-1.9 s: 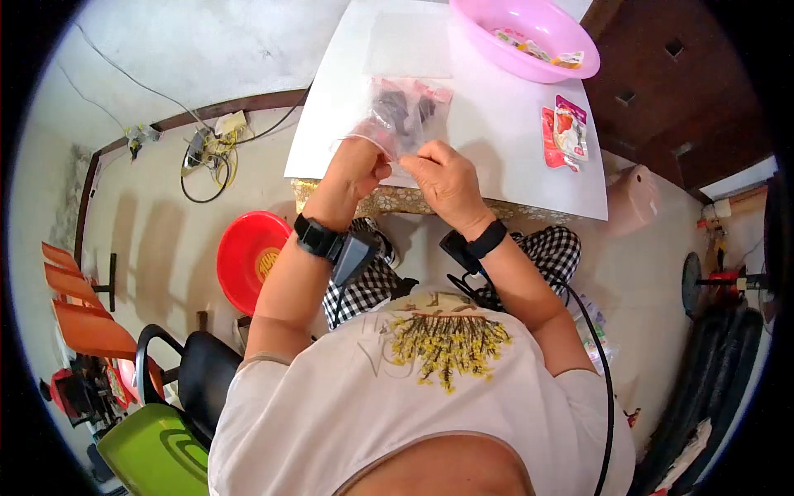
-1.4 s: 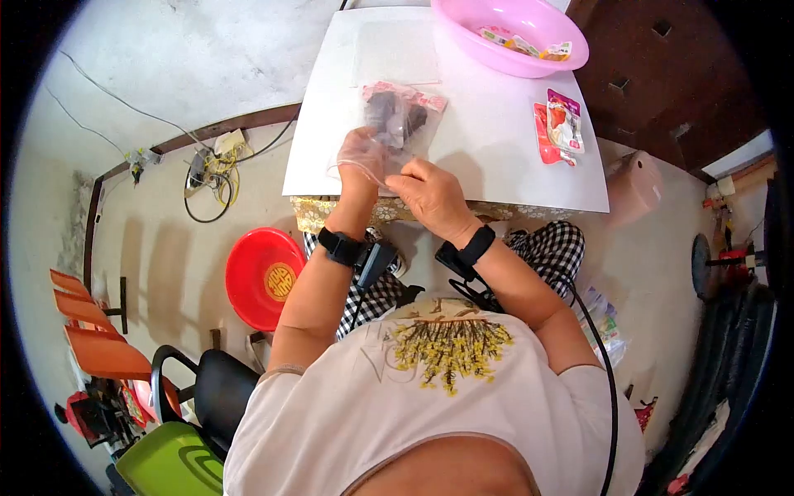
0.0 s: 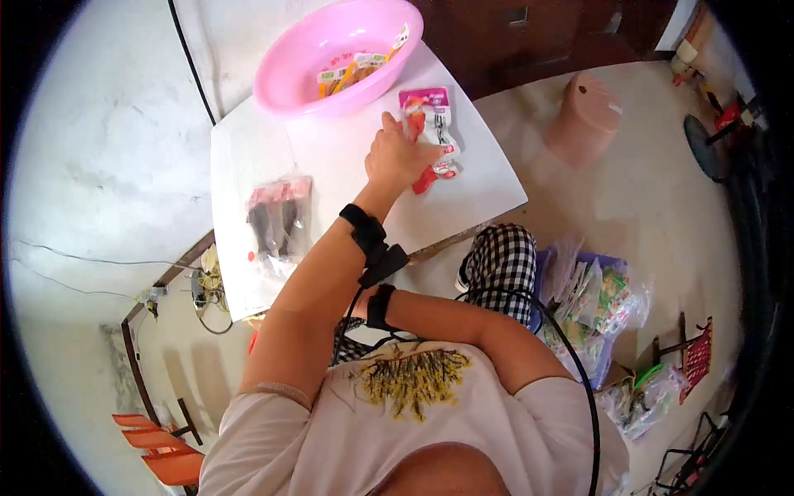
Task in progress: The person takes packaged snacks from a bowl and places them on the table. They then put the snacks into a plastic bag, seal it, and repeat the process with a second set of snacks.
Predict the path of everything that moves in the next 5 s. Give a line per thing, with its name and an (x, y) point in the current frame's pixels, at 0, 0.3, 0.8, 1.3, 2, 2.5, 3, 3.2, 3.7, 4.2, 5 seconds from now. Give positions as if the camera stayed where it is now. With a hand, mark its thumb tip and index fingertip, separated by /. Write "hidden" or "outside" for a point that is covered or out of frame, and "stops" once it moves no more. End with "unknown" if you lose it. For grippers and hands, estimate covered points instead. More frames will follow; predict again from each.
clear zip bag with dark snacks: (278, 228) (278, 230) (276, 253) (258, 271) (255, 275) (252, 269) (253, 263) (257, 254) (275, 240) (284, 227) (267, 243)
purple and white snack packet: (431, 120) (421, 116) (207, 256) (255, 347) (274, 337) (274, 286) (289, 225) (285, 216) stops
red snack packet: (429, 176) (429, 176) (429, 176) (429, 176) (429, 176) (429, 176) (429, 176) (429, 176) (429, 176) (429, 176) (306, 218)
left hand: (436, 148)/(390, 123) (425, 149)/(410, 142) (215, 303)/(219, 295) (253, 379)/(254, 366) (266, 367)/(270, 357) (268, 321)/(273, 312) (288, 260)/(288, 245) (284, 249)/(285, 245) (293, 324)/(302, 324) (418, 182)/(386, 166) (314, 238)/(312, 229)
right hand: (312, 297)/(304, 287) (307, 297)/(297, 289) (306, 293)/(308, 289) (284, 293)/(285, 290) (279, 291)/(281, 287) (278, 296)/(274, 289) (289, 303)/(283, 299) (296, 301)/(290, 297) (312, 289)/(312, 284) (322, 294)/(311, 278) (317, 297)/(314, 280)

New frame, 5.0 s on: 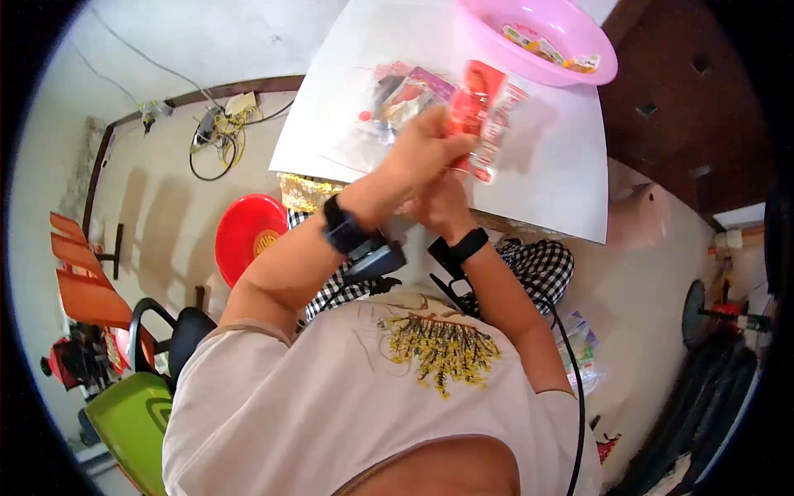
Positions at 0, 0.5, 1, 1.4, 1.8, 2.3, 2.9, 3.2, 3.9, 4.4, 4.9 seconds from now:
clear zip bag with dark snacks: (391, 112) (375, 103) (375, 103) (359, 123) (362, 120) (354, 111) (368, 106) (366, 104) (369, 112) (384, 92) (401, 104)
red snack packet: (481, 119) (348, 155) (327, 262) (309, 224) (311, 211) (343, 166) (368, 98) (369, 85) (366, 89) (367, 75) (385, 85)
left hand: (471, 140)/(468, 132) (326, 178)/(330, 176) (321, 262)/(326, 251) (288, 232)/(296, 226) (289, 218)/(299, 209) (324, 172)/(338, 161) (360, 146)/(362, 117) (360, 115)/(366, 91) (301, 157)/(319, 141) (308, 89)/(307, 83) (319, 43)/(324, 23)
right hand: (399, 195)/(405, 177) (378, 162)/(372, 171) (340, 239)/(342, 228) (376, 175)/(379, 170) (380, 159)/(382, 158) (372, 150)/(367, 143) (360, 156)/(351, 145) (361, 155)/(354, 145) (389, 179)/(383, 171) (457, 90)/(461, 82) (497, 56)/(512, 58)

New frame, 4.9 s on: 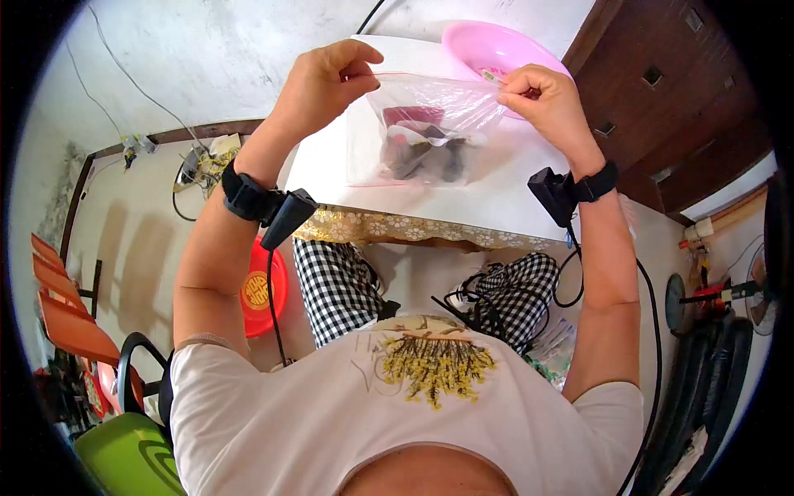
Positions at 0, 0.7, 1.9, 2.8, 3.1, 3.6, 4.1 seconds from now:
clear zip bag with dark snacks: (426, 134) (411, 144) (412, 154) (618, 341) (640, 368) (578, 386) (555, 382)
red snack packet: (412, 119) (402, 128) (401, 137) (632, 331) (655, 361) (590, 377) hidden
left hand: (372, 79)/(377, 64) (385, 87)/(403, 65) (398, 107)/(389, 101) unknown
right hand: (501, 97)/(511, 98) (428, 98)/(427, 88) (427, 105)/(434, 105) unknown

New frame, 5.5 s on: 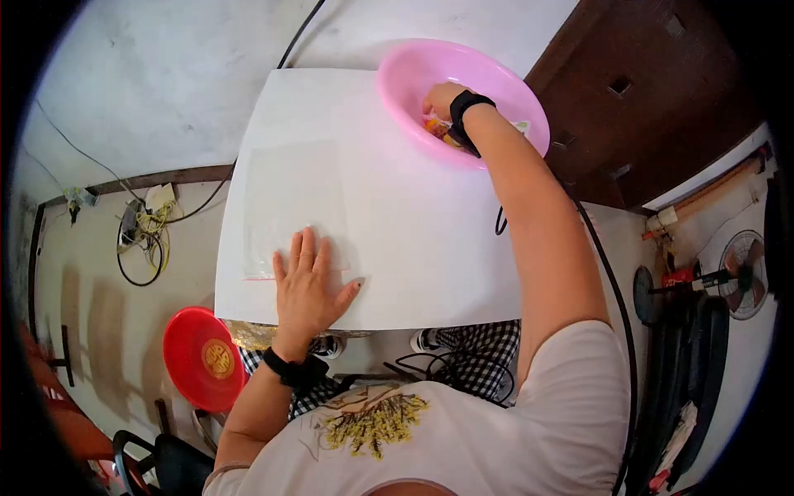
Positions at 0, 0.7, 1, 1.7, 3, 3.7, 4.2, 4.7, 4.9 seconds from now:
yellow snack packet: (437, 126) (456, 91) (463, 133) (399, 207) (385, 187) (399, 199) stops
right hand: (440, 114)/(430, 111) (467, 71)/(472, 72) (475, 108)/(486, 113) (441, 207)/(442, 218) (364, 223)/(382, 200) (409, 212)/(412, 188) (468, 155)/(465, 149) (468, 115)/(470, 104) (471, 124)/(471, 114)

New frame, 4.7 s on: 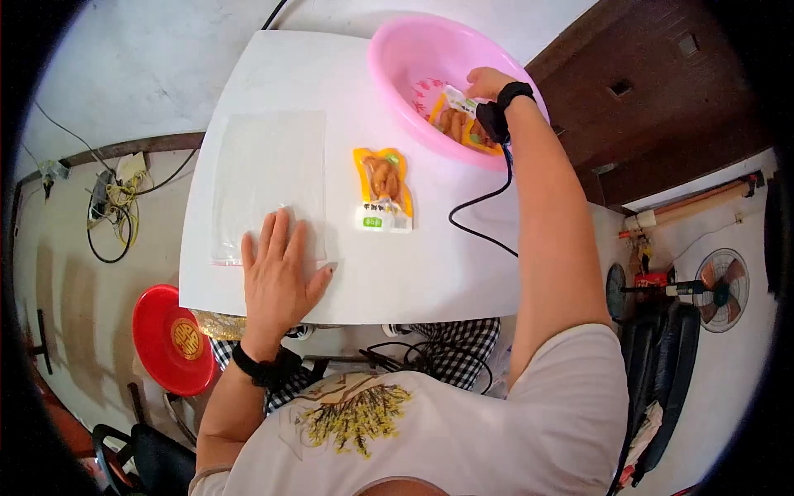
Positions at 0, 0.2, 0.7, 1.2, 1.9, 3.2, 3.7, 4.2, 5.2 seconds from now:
yellow snack packet: (453, 113) (450, 115) (499, 101) (474, 223) (455, 232) (420, 195) stops
yellow snack packet: (481, 135) (481, 135) (481, 135) (481, 135) (481, 135) (483, 130) (518, 106) (496, 230) (458, 216)
right hand: (464, 97)/(467, 85) (466, 106)/(466, 95) (525, 76)/(511, 67) (514, 181)/(498, 167) (461, 258)/(460, 234) (486, 123)/(489, 102) (542, 91)/(530, 94) (517, 235)/(507, 228) (506, 148)/(487, 153)

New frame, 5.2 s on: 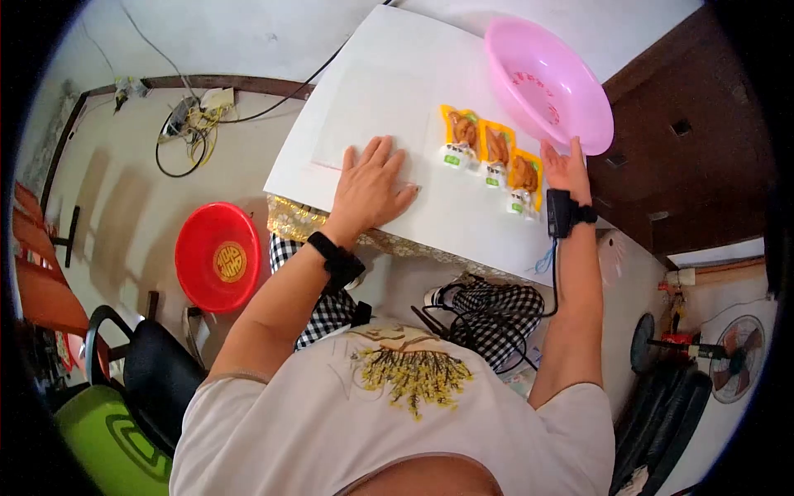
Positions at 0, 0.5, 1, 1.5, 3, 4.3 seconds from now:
empty clear zip bag: (368, 118) (378, 116) (374, 136) (372, 144) (379, 142) (371, 125)
left hand: (410, 187)/(399, 155) (393, 183)/(390, 174) (386, 199)/(385, 197) (378, 215)/(374, 204) (396, 206)/(395, 205) (456, 140)/(439, 124)
right hand: (572, 138)/(556, 143) (428, 207)/(429, 198) (402, 207)/(406, 198) (412, 201)/(417, 202) (411, 210)/(417, 207) (401, 220)/(398, 212)

